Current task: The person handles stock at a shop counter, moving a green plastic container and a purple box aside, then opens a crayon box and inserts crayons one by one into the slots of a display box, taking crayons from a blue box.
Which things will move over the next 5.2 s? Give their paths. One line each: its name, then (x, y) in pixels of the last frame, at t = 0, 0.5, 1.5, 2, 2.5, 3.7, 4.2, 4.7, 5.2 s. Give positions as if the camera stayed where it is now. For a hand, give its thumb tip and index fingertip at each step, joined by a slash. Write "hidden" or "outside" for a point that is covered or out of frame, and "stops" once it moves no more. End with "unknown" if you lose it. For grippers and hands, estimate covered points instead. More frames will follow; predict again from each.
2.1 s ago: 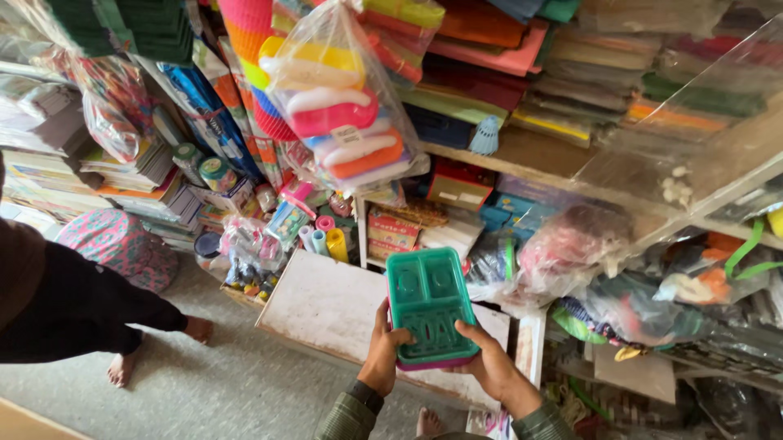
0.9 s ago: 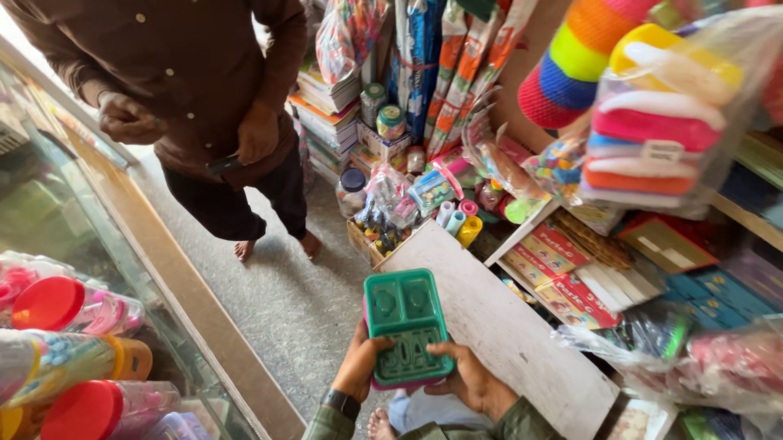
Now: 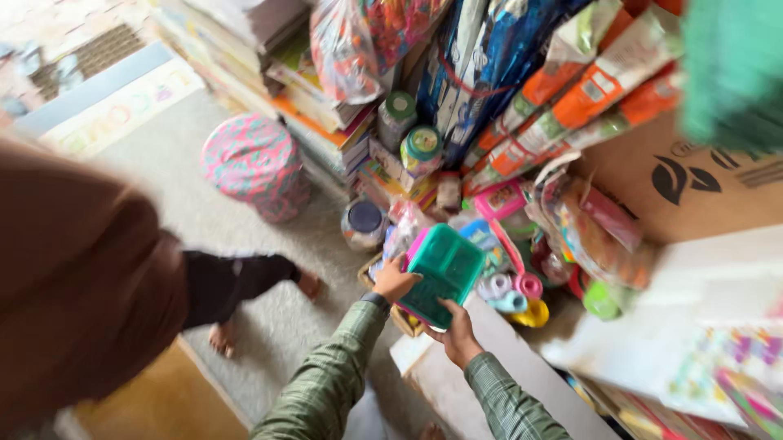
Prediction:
stack of green and pink plastic containers: (440, 274) (451, 219) stops
left hand: (425, 274)/(405, 245) (445, 210)/(428, 197) outside outside outside outside outside unknown
right hand: (442, 294)/(433, 292) (445, 223)/(440, 221) outside outside outside outside outside outside outside

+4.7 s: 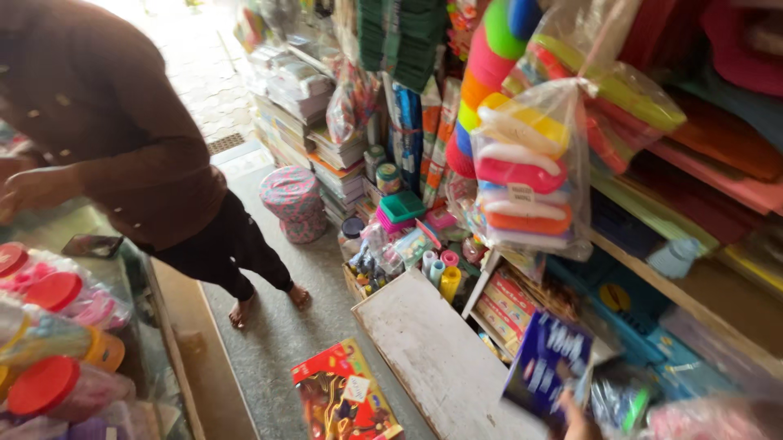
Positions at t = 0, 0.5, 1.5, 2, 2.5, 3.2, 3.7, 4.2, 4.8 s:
red cardboard box: (334, 406) (336, 390) (286, 346) (340, 343) (333, 301) (341, 228) (351, 221) (344, 230) (344, 230)
purple Dairy Day box: (548, 364) (377, 371) (319, 353) (364, 331) (355, 290) (346, 217) (359, 209) (352, 209) (352, 209)
right hand: (560, 369)/(553, 376) (413, 389)/(414, 379) (350, 332)/(328, 344) (385, 315)/(367, 328) (372, 285)/(364, 291) (347, 222)/(350, 224) (358, 218)/(370, 226) (376, 286)/(390, 288) (357, 292)/(365, 295)

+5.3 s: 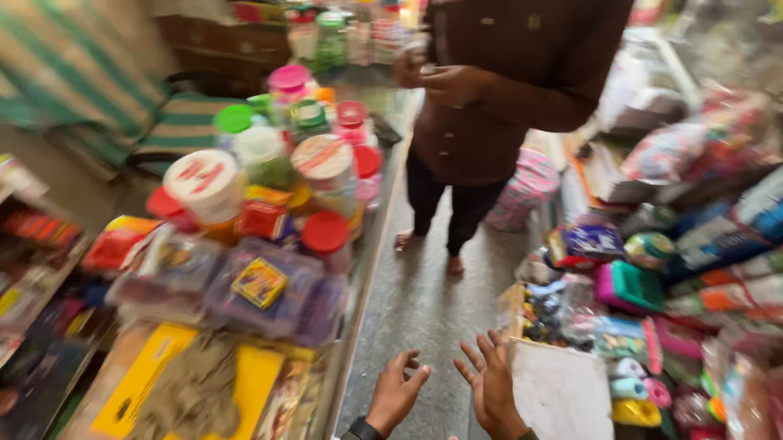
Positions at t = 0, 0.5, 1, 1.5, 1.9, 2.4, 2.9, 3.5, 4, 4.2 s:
purple Dairy Day box: (593, 240) (593, 240) (593, 240) (593, 240) (593, 240) (612, 244) (577, 246) (559, 230) (605, 252) (605, 252)
beige dusting cloth: (196, 389) (114, 421) (228, 369) (581, 268) (604, 236) (602, 206) (604, 219) (590, 230) (672, 211) (680, 224)
left hand: (429, 365)/(419, 348) (244, 388)/(200, 369) (296, 374)/(257, 361) (521, 340)/(522, 317) (571, 283)/(569, 248) (593, 254)/(588, 222) (558, 253)/(555, 230) (545, 244)/(533, 229) (592, 264)/(592, 231) (591, 263)/(592, 231)
right hand: (487, 345)/(491, 333) (345, 366)/(347, 341) (396, 354)/(385, 344) (536, 332)/(520, 317) (600, 282)/(601, 274) (586, 247)/(591, 237) (601, 259)/(602, 256) (580, 271)/(577, 269) (671, 245)/(681, 229) (677, 255)/(694, 242)

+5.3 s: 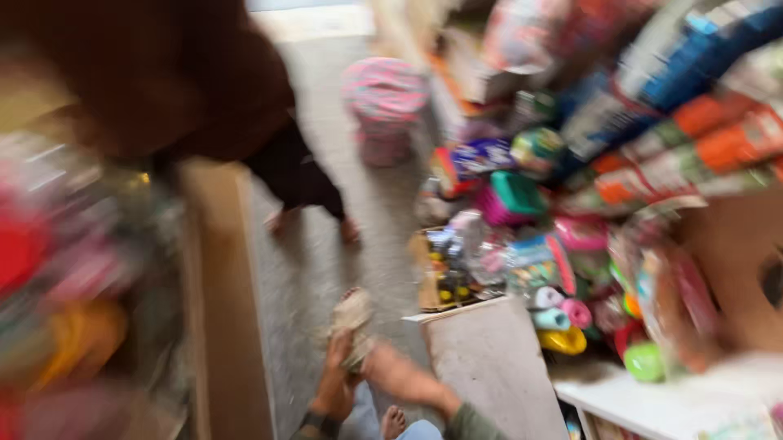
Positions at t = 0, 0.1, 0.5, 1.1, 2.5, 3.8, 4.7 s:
beige dusting cloth: (352, 325) (336, 347) outside hidden hidden hidden hidden
left hand: (343, 334)/(345, 318) (331, 345)/(337, 337) outside unknown
right hand: (386, 350)/(386, 327) (357, 399)/(359, 368) outside outside outside outside outside

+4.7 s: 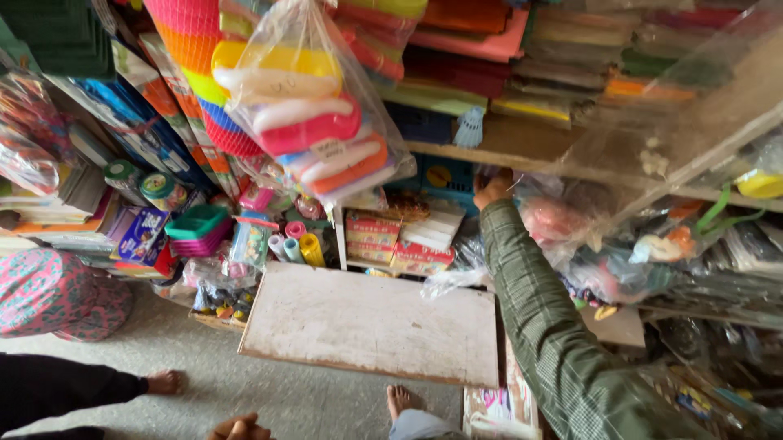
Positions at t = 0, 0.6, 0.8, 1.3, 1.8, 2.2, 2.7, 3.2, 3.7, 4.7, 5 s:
translucent purple plastic box of pens: (529, 183) (446, 194) (413, 247) (206, 359) (132, 355) (122, 348) (42, 304) (56, 286) (71, 275) (129, 321) (215, 298)
left hand: (248, 399)/(263, 393) (256, 428)/(270, 418) (232, 422)/(249, 414) (199, 410)/(211, 380) (141, 395)/(149, 382) (61, 387)/(102, 373) outside/(40, 295) outside/(48, 290) (5, 321)/(52, 305) (102, 338)/(126, 330) (147, 371)/(158, 365)
right hand: (497, 149)/(490, 153) (472, 192)/(473, 195) (431, 278)/(432, 273) (279, 397)/(289, 355) (169, 406)/(149, 368) (196, 280)/(194, 280) (148, 279)/(152, 275) (153, 255)/(158, 259) (163, 226)/(165, 238) (177, 337)/(196, 337) (244, 317)/(261, 326)

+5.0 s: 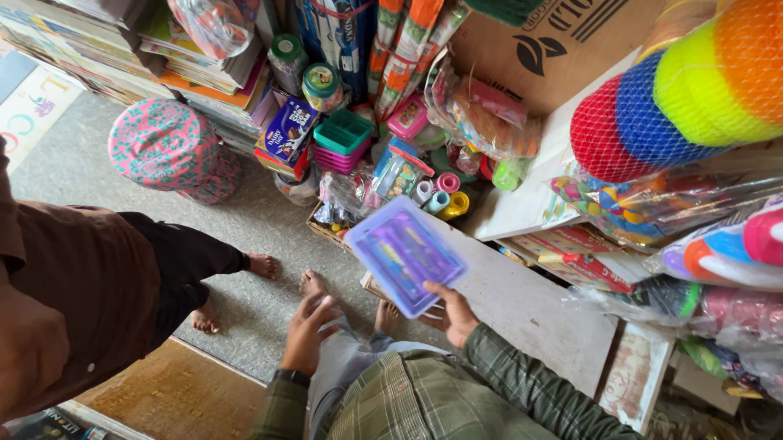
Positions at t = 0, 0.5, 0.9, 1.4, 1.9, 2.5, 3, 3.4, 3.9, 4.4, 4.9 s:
translucent purple plastic box of pens: (405, 255) (468, 205) (494, 142) (530, 112) (556, 94) (536, 108) (518, 111) stops
left hand: (325, 302)/(324, 291) (268, 363)/(270, 364) (296, 299)/(299, 287) (300, 280)/(300, 272) (306, 269)/(299, 260) (321, 276)/(319, 266) (256, 319)/(252, 321) outside/(143, 414) outside (72, 425)/(89, 394) outside/(167, 429)
right hand: (428, 285)/(424, 286) (479, 232)/(477, 231) (497, 173)/(509, 168) (515, 139)/(537, 133) (529, 123)/(531, 110) (498, 122)/(516, 119) (442, 198)/(435, 198) (329, 312)/(319, 303) (199, 430)/(188, 408) outside outside

